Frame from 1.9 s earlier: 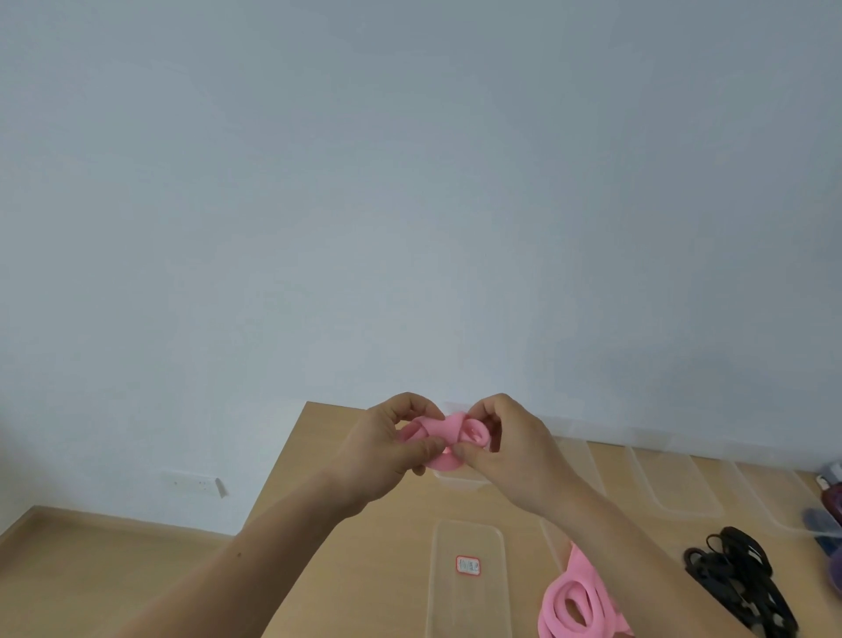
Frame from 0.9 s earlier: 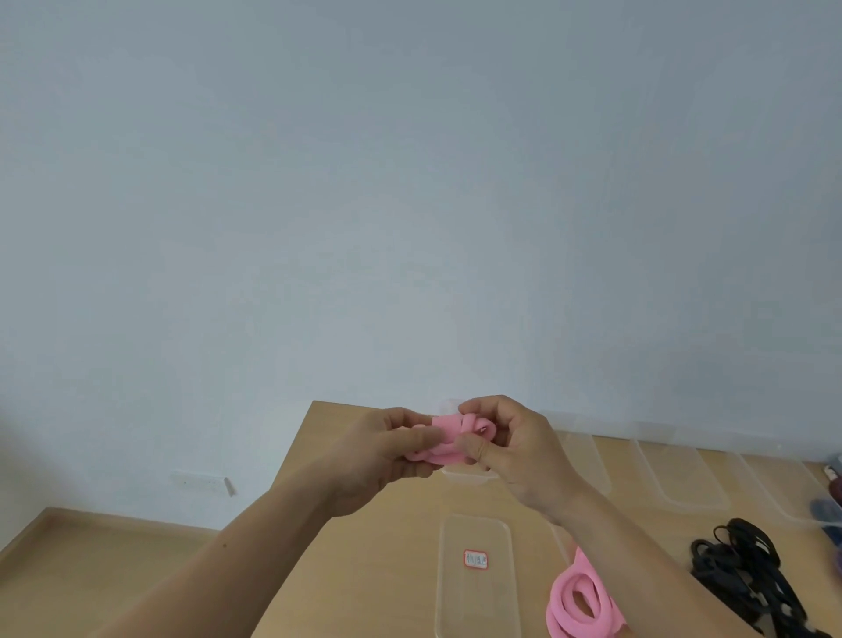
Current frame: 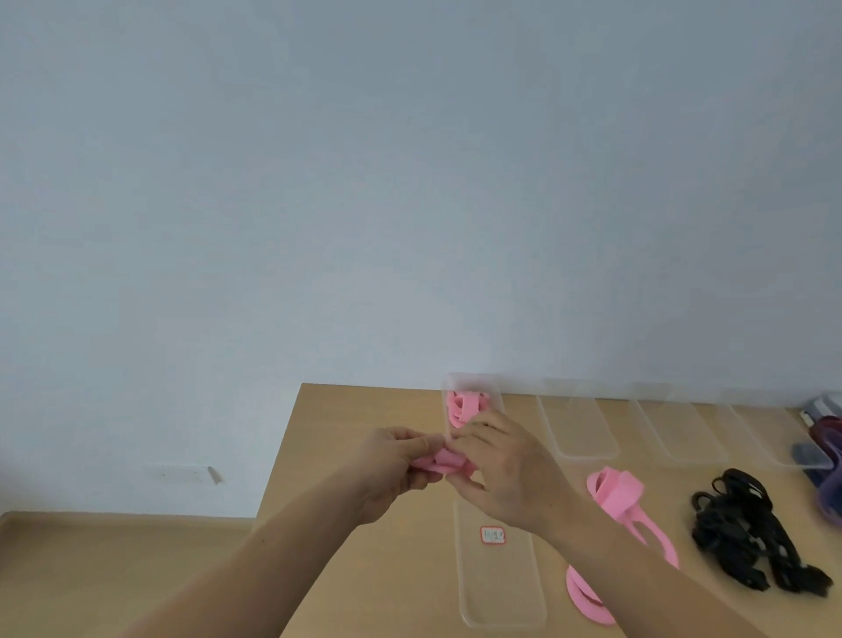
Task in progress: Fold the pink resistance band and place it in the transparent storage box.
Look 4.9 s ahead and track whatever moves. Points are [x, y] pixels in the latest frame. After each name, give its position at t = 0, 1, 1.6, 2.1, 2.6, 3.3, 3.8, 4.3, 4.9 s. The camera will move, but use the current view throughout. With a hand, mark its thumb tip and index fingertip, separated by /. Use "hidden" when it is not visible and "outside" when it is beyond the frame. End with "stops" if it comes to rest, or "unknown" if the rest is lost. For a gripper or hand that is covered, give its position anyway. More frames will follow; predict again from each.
pink resistance band: [445, 460] [458, 451] [464, 440] [473, 436] [479, 432] stops
transparent lid with red-edged label: [497, 555] [497, 555] [497, 555] [497, 555] [497, 555] [497, 555] [483, 553] [481, 441] [470, 428]
left hand: [440, 442]/[439, 455] [446, 441]/[445, 437] [460, 423]/[455, 389] [469, 426]/[472, 400] [466, 458]/[469, 424] [437, 548]/[441, 517] [439, 532]/[431, 495] [443, 427]/[442, 424] [442, 405]/[437, 405]
right hand: [450, 469]/[454, 447] [472, 436]/[467, 426] [474, 422]/[478, 430] [492, 428]/[483, 416] [496, 465]/[490, 446] [470, 579]/[530, 556] [492, 548]/[511, 549] [507, 408]/[509, 426] [492, 390]/[501, 404]

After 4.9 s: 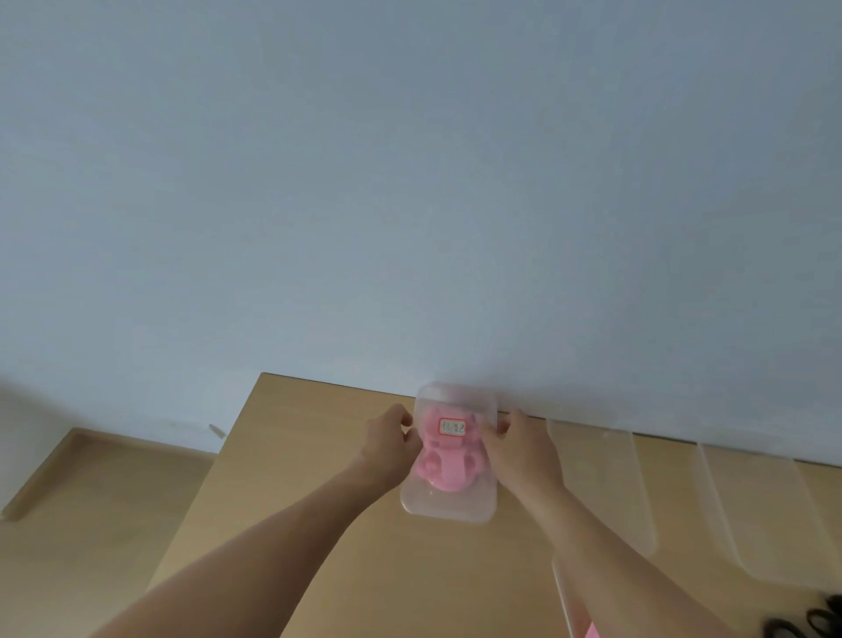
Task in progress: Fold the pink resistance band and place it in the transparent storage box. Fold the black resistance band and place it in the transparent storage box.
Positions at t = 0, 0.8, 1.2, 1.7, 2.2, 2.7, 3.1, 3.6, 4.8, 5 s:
transparent lid with red-edged label: [453, 454] [462, 454] [460, 452] [458, 451] [458, 452] [459, 458] [468, 463] [479, 466] outside outside
pink resistance band: outside outside outside outside outside outside outside outside [581, 634] [575, 623]
left hand: [409, 430]/[407, 426] [475, 448]/[458, 397] [472, 456]/[459, 419] [472, 450]/[447, 392] [471, 439]/[459, 395] [461, 437]/[442, 395] [468, 438]/[442, 393] [463, 448]/[438, 401] outside/[592, 605] outside/[602, 604]
right hand: [483, 416]/[495, 434] [491, 400]/[493, 421] [498, 393]/[500, 423] [495, 395]/[491, 420] [482, 441]/[492, 473] [485, 494]/[487, 513] [470, 516]/[482, 508] [488, 496]/[483, 517] outside outside

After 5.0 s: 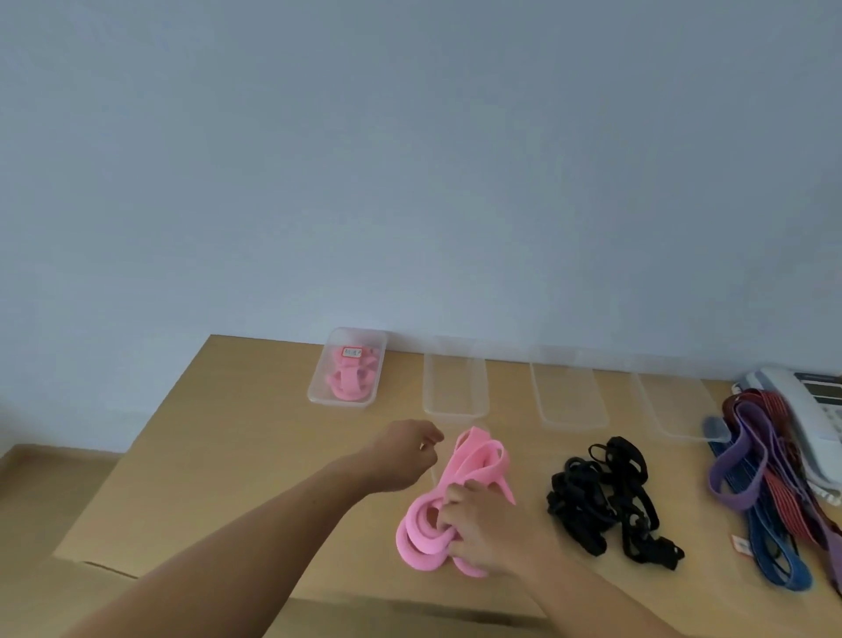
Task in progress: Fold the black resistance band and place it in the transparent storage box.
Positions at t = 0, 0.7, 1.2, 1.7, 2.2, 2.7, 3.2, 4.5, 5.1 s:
pink resistance band: [451, 497] [491, 432] [456, 405] [471, 405] [462, 394] [496, 391] [456, 383] [468, 368] [476, 379]
left hand: [425, 444]/[438, 433] [478, 327]/[482, 343] [480, 272]/[478, 306] [466, 261]/[474, 308] [465, 303]/[464, 300] [476, 322]/[483, 325] [472, 315]/[476, 307] [474, 325]/[465, 314] [475, 339]/[463, 333]
right hand: [451, 535]/[447, 526] [511, 332]/[506, 346] [503, 259]/[491, 302] [482, 273]/[477, 273] [498, 277]/[488, 306] [500, 307]/[499, 305] [486, 319]/[488, 309] [480, 318]/[480, 300] [479, 332]/[477, 311]

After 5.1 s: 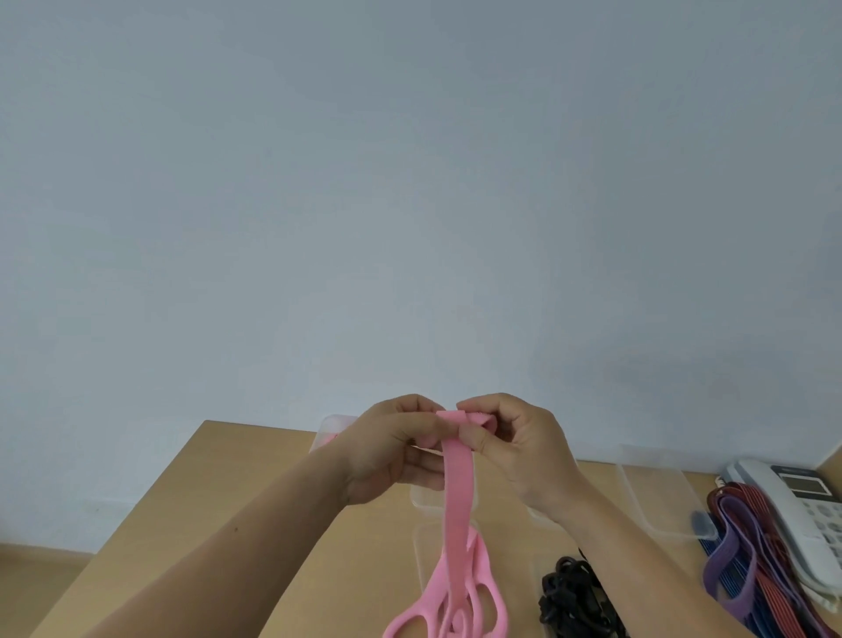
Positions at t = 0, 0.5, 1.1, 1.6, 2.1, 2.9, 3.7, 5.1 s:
pink resistance band: [458, 474] [457, 459] [457, 469] [454, 476] [446, 476] [447, 478] [433, 467] [445, 468]
left hand: [454, 436]/[445, 430] [464, 440]/[452, 421] [458, 439]/[443, 430] [456, 430]/[448, 432] [455, 437]/[451, 420] [452, 439]/[446, 438] [443, 468]/[441, 462] [444, 465]/[445, 460]
right hand: [460, 429]/[457, 409] [468, 428]/[465, 409] [456, 431]/[455, 415] [454, 442]/[455, 425] [447, 427]/[447, 425] [437, 451]/[443, 427] [434, 439]/[441, 424] [441, 443]/[450, 423]

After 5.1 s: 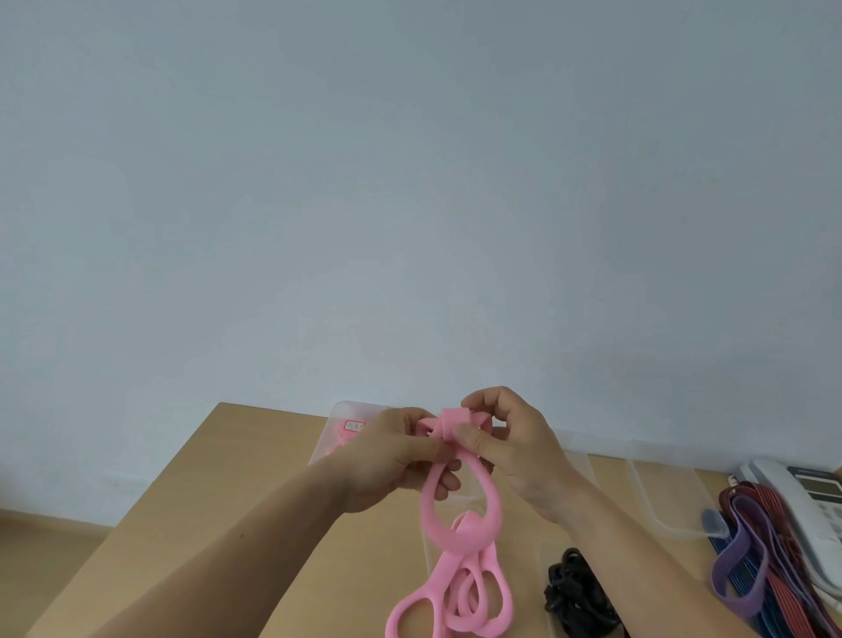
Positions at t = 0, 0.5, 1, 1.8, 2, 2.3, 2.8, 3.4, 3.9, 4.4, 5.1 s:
pink resistance band: [457, 454] [452, 450] [452, 449] [452, 439] [449, 433] [446, 425] [456, 421] [453, 413] [447, 427] [437, 435] [410, 465]
left hand: [455, 451]/[456, 447] [454, 442]/[447, 430] [449, 474]/[451, 427] [467, 435]/[454, 425] [461, 435]/[452, 421] [452, 446]/[449, 432] [444, 425]/[440, 415] [430, 418]/[422, 414] [442, 407]/[457, 423] [432, 414]/[448, 439] [406, 442]/[420, 463]
right hand: [454, 429]/[462, 410] [456, 430]/[459, 409] [444, 441]/[456, 427] [460, 423]/[463, 415] [459, 416]/[456, 419] [448, 419]/[450, 407] [451, 429]/[459, 400] [458, 402]/[465, 393] [453, 414]/[456, 400] [468, 433]/[468, 425] [413, 485]/[415, 444]

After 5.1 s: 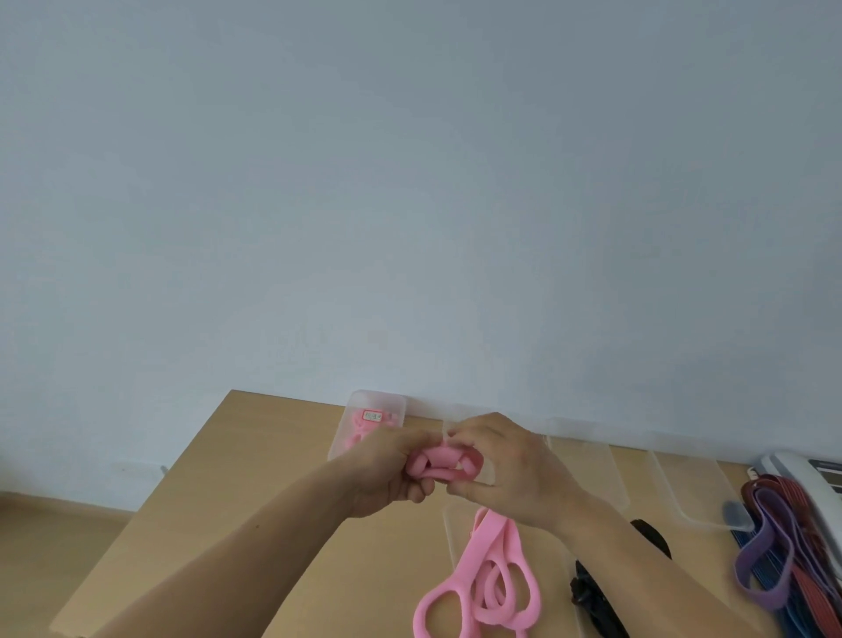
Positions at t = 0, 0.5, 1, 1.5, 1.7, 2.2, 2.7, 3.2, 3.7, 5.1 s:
pink resistance band: [445, 462] [451, 486] [475, 418] [461, 429] [457, 433] [457, 431] [459, 430] [462, 430] [463, 425] [483, 446]
pink resistance band: [483, 572] [483, 572] [483, 572] [483, 572] [483, 572] [483, 572] [483, 572] [483, 572] [483, 572] [497, 536]
left hand: [439, 438]/[454, 460] [437, 467]/[444, 485] [447, 443]/[448, 444] [438, 444]/[439, 452] [439, 447]/[437, 456] [440, 455]/[438, 445] [450, 441]/[436, 407] [456, 442]/[445, 404] [450, 444]/[447, 409] [503, 533]/[505, 465]
right hand: [450, 484]/[449, 441] [469, 507]/[475, 494] [487, 439]/[493, 428] [474, 433]/[464, 422] [474, 434]/[463, 427] [482, 453]/[473, 437] [467, 449]/[465, 431] [460, 444]/[462, 429] [473, 437]/[463, 422] [520, 486]/[519, 492]

